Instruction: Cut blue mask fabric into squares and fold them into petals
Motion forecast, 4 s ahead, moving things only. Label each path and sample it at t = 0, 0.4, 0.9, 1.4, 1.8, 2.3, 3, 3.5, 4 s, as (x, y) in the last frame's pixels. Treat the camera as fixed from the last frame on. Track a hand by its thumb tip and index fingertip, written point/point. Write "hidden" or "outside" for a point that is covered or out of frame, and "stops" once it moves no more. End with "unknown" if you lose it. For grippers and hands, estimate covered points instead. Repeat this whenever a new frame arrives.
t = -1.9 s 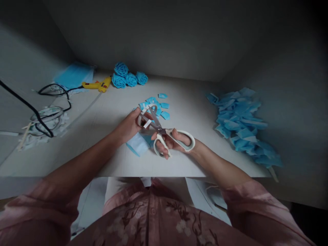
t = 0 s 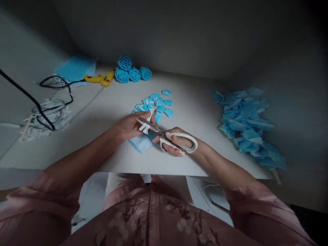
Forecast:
white-handled scissors: (167, 137) (154, 166) (180, 120) (175, 127) (171, 130) (169, 130) (167, 129) (169, 129) (173, 128)
white tape roll: (151, 116) (150, 115) (149, 110) (150, 110) (153, 112) (154, 118) (153, 123) (154, 122) (156, 119)
left hand: (152, 112)/(150, 124) (151, 104)/(150, 117) (145, 104)/(152, 109) (144, 103)/(153, 108) (148, 101)/(152, 110) (154, 111)/(153, 120) (158, 120)/(152, 127) (157, 123)/(148, 129) (159, 121)/(150, 130)
right hand: (172, 137)/(156, 145) (155, 170)/(146, 162) (196, 109)/(163, 122) (186, 118)/(158, 134) (180, 121)/(154, 137) (179, 121)/(156, 138) (178, 122)/(153, 137) (180, 120)/(156, 134) (180, 118)/(159, 135)

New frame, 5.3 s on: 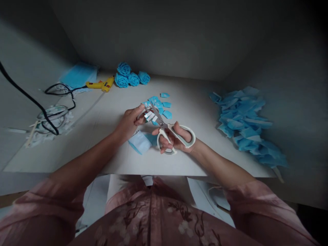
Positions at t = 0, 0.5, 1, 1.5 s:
white-handled scissors: (168, 130) (169, 129) (170, 132) (166, 142)
white tape roll: (149, 114) (148, 115) (150, 117) (153, 120)
left hand: (145, 103)/(139, 120) (149, 107)/(139, 122) (143, 96)/(150, 119) (152, 116)/(148, 124)
right hand: (177, 121)/(155, 137) (173, 115)/(152, 133) (174, 124)/(157, 140) (161, 154)/(152, 156)

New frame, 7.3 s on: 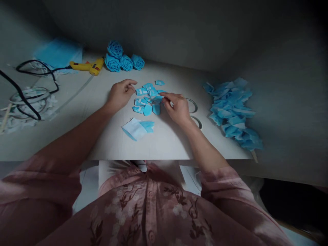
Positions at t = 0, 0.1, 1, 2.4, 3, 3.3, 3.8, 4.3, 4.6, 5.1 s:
blue mask fabric square: (147, 126) (147, 126) (147, 126) (157, 93) (170, 80) (150, 122) (156, 127) (167, 87) (160, 88) (153, 94)
pale blue-white mask fabric square: (133, 129) (133, 129) (133, 129) (143, 93) (116, 56) (117, 57) (131, 90) (121, 98) (112, 104) (112, 104)
left hand: (132, 89)/(138, 85) (133, 88)/(138, 86) (147, 89)/(148, 97) (140, 91)/(143, 76) (118, 62)/(113, 61) (121, 69)/(115, 58) (128, 83)/(129, 80) unknown
right hand: (164, 99)/(158, 95) (162, 100)/(156, 97) (144, 115)/(143, 117) (162, 93)/(161, 94) (177, 79)/(176, 82) (156, 115)/(150, 113) (162, 118)/(155, 116) (174, 85)/(169, 84) (169, 87)/(165, 85) (164, 87)/(158, 86)

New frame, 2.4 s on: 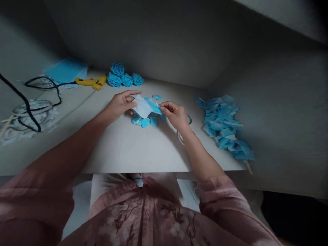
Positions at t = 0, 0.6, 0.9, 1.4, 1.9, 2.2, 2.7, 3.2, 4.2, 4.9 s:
blue mask fabric square: (154, 107) (166, 96) (147, 134) (153, 139) (164, 102) (157, 103) (150, 108) (152, 115) (153, 114) (151, 112)
pale blue-white mask fabric square: (141, 107) (119, 77) (121, 79) (131, 105) (122, 112) (114, 119) stops
left hand: (139, 105)/(142, 92) (120, 81)/(116, 80) (122, 87)/(118, 77) (128, 98)/(129, 95) unknown
right hand: (159, 107)/(158, 108) (172, 95)/(171, 97) (153, 127)/(148, 125) (159, 130)/(152, 128) (169, 101)/(165, 100) (165, 102)/(162, 100) (160, 102)/(155, 101) (155, 107)/(156, 110) (158, 102)/(161, 110) (154, 106)/(155, 112)

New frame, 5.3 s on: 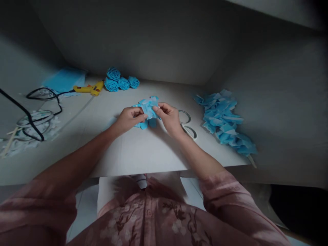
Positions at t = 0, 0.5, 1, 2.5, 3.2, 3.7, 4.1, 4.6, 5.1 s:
blue mask fabric square: (150, 109) (149, 109) (149, 116) stops
left hand: (150, 117)/(143, 120) (147, 108)/(142, 109) (144, 111)/(141, 114) (144, 112)/(145, 116) (142, 110)/(143, 108) (146, 113)/(146, 114) (146, 113)/(145, 116) (148, 108)/(144, 111) (148, 113)/(142, 117)
right hand: (152, 106)/(152, 109) (151, 106)/(153, 111) (151, 107)/(154, 113) (149, 107)/(151, 115) (154, 104)/(156, 113) (149, 107)/(151, 115) (151, 106)/(151, 115) (156, 103)/(157, 114) (152, 106)/(154, 112)

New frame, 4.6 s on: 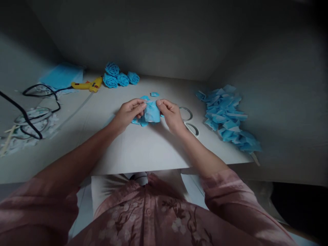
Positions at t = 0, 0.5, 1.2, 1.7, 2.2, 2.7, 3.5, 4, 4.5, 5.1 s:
left hand: (148, 105)/(144, 107) (148, 110)/(142, 114) (143, 106)/(137, 112) (141, 97)/(141, 108) (145, 106)/(140, 114) (144, 102)/(140, 111) (147, 108)/(143, 110) (144, 106)/(141, 109) (144, 98)/(140, 108) (146, 105)/(139, 109)
right hand: (156, 99)/(158, 111) (152, 102)/(155, 109) (161, 92)/(150, 107) (152, 104)/(155, 110) (153, 103)/(156, 109) (152, 103)/(154, 112) (152, 103)/(155, 112) (157, 98)/(155, 112) (152, 104)/(157, 112) (152, 104)/(154, 113)

